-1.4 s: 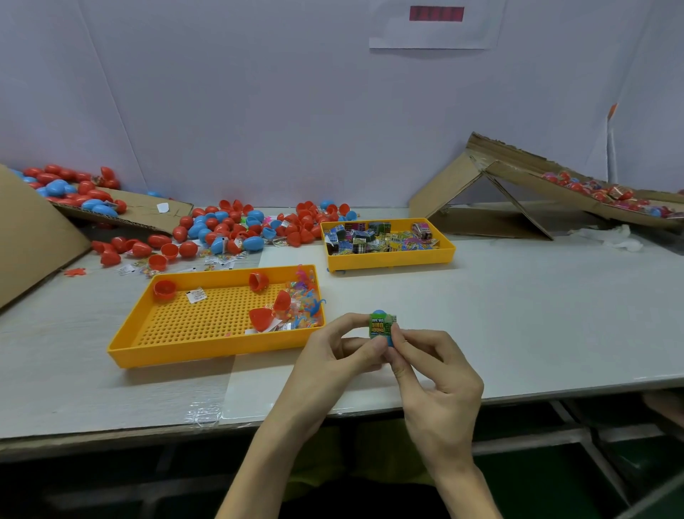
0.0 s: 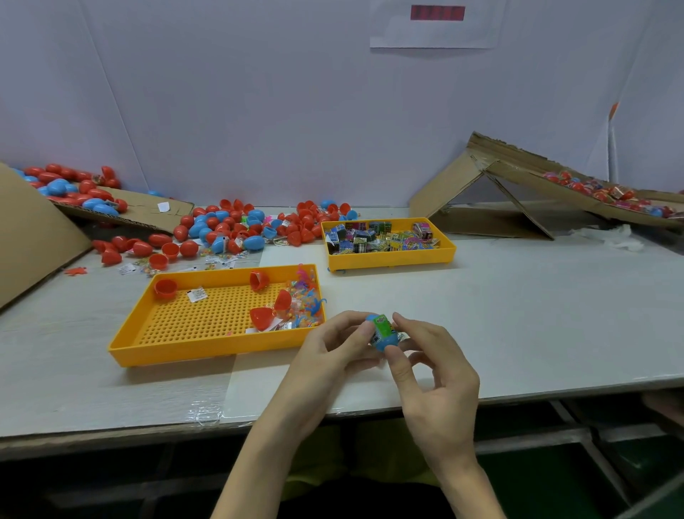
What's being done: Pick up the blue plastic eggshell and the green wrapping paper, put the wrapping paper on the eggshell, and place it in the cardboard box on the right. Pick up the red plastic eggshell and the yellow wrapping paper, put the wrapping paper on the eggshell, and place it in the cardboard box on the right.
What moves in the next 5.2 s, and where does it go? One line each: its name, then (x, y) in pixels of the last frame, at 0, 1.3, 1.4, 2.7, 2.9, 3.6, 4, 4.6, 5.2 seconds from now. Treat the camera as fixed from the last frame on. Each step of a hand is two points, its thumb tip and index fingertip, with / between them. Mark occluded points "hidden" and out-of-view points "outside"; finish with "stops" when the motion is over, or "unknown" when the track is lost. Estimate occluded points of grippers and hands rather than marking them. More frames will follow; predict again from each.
blue plastic egg: (383, 332) (380, 334) (385, 334) (387, 338) (386, 339) (417, 292) (500, 147) hidden hidden
green wrapper sleeve: (383, 329) (378, 334) (383, 335) (387, 336) (384, 337) (417, 292) hidden hidden hidden
left hand: (376, 321)/(383, 321) (363, 317)/(372, 330) (373, 319)/(379, 323) (384, 330)/(384, 323) (387, 323)/(378, 336) (394, 356)/(404, 345) (394, 364)/(399, 348) (392, 352)/(383, 325) (392, 354)/(386, 326)
right hand: (391, 342)/(394, 315) (381, 352)/(390, 319) (382, 351)/(394, 320) (392, 348)/(396, 324) (383, 345)/(393, 309) (428, 290)/(418, 280) (495, 138)/(484, 165) (378, 341)/(382, 317) (384, 336)/(384, 311)

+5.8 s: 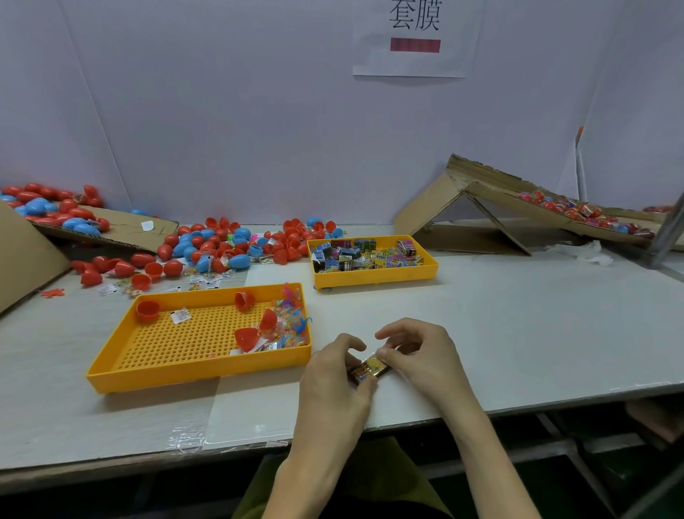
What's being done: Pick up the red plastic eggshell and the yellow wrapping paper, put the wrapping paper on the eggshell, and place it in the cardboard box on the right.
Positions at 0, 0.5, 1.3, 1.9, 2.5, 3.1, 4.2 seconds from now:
yellow wrapper sleeve: (373, 366) (384, 361) (370, 352) (369, 356) (365, 362) (356, 360) (375, 369)
left hand: (375, 373)/(370, 346) (376, 344)/(372, 343) (369, 359)/(371, 366) (360, 349)/(362, 363) (378, 365)/(372, 368) (346, 354)/(357, 341) (369, 359)/(383, 357)
right hand: (378, 352)/(374, 338) (384, 346)/(389, 324) (363, 364)/(374, 369) (375, 356)/(374, 358) (373, 367)/(368, 367) (366, 365)/(360, 369) (383, 363)/(382, 366)

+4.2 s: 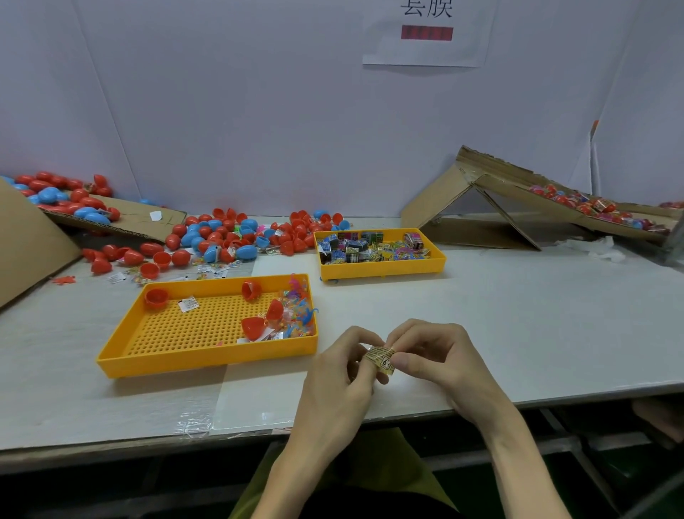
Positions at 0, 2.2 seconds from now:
yellow wrapper sleeve: (381, 360) (392, 347)
left hand: (375, 350)/(389, 348) (258, 261)/(263, 244)
right hand: (389, 354)/(387, 357) (385, 339)/(386, 340)

